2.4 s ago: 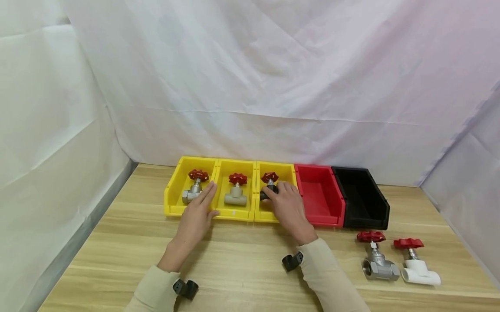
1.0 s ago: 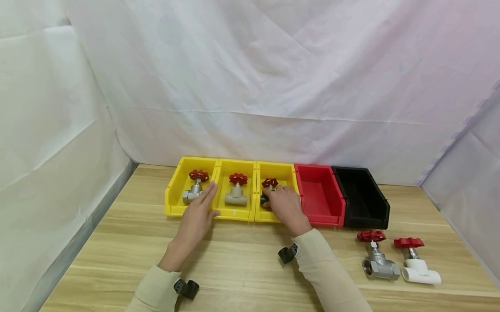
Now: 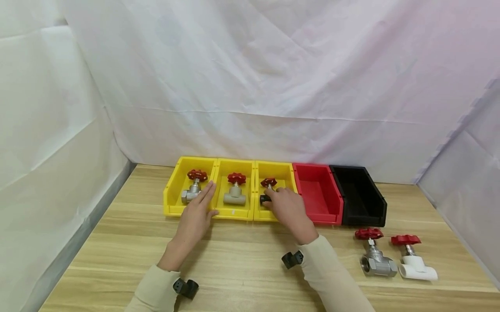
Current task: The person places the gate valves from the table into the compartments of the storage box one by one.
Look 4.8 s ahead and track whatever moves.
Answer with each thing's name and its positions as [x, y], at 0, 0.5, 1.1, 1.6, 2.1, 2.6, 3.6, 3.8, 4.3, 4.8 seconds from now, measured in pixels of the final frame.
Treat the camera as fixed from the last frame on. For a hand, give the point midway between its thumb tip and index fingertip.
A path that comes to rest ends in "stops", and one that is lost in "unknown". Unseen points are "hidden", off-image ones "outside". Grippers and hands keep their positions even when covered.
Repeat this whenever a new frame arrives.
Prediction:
right hand: [264, 201] [275, 210] [297, 225] [317, 230] [343, 234] [352, 236] [372, 256] [370, 260] [366, 266] [364, 268]

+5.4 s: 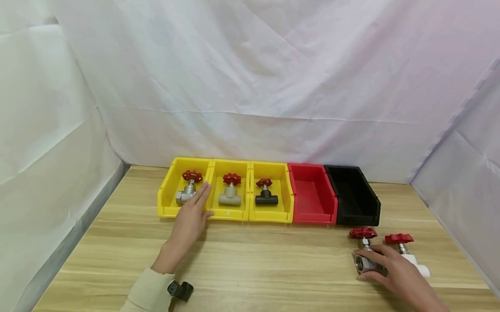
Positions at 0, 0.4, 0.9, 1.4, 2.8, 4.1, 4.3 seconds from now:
silver metal gate valve with red handwheel: [367, 252] [367, 252] [366, 250] [358, 249] [329, 215] [312, 190] [311, 189]
right hand: [359, 266] [358, 266] [357, 265] [349, 264] [323, 230] [306, 203] [304, 203]

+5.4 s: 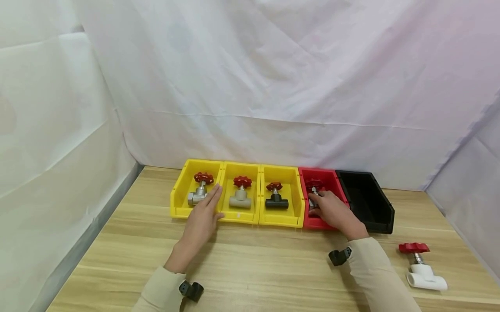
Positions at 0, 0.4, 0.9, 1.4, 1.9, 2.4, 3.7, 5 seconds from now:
right hand: [309, 206] [308, 206] [308, 206] [309, 206] [314, 208] [336, 226] [405, 268] [409, 284]

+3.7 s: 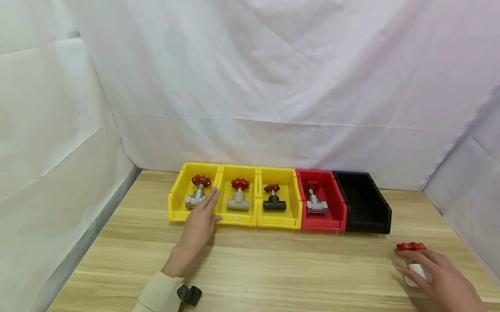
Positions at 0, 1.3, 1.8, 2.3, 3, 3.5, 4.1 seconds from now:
white gate valve with red handwheel: [417, 268] [417, 266] [417, 265] [416, 263] [414, 260] [415, 255] [406, 237]
right hand: [403, 267] [408, 284] [407, 282] [409, 280] [408, 279] [409, 275] [402, 258]

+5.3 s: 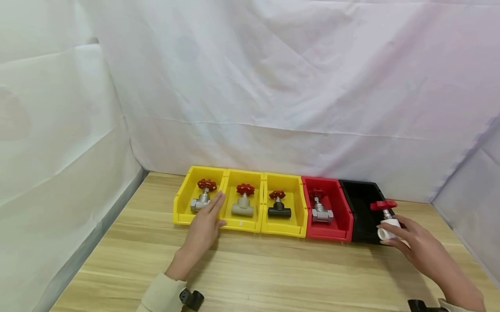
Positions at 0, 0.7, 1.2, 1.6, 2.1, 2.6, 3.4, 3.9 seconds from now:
white gate valve with red handwheel: [388, 220] [375, 211] [367, 208] [362, 207] [360, 209] stops
right hand: [383, 237] [374, 226] [365, 222] [360, 220] [359, 221] stops

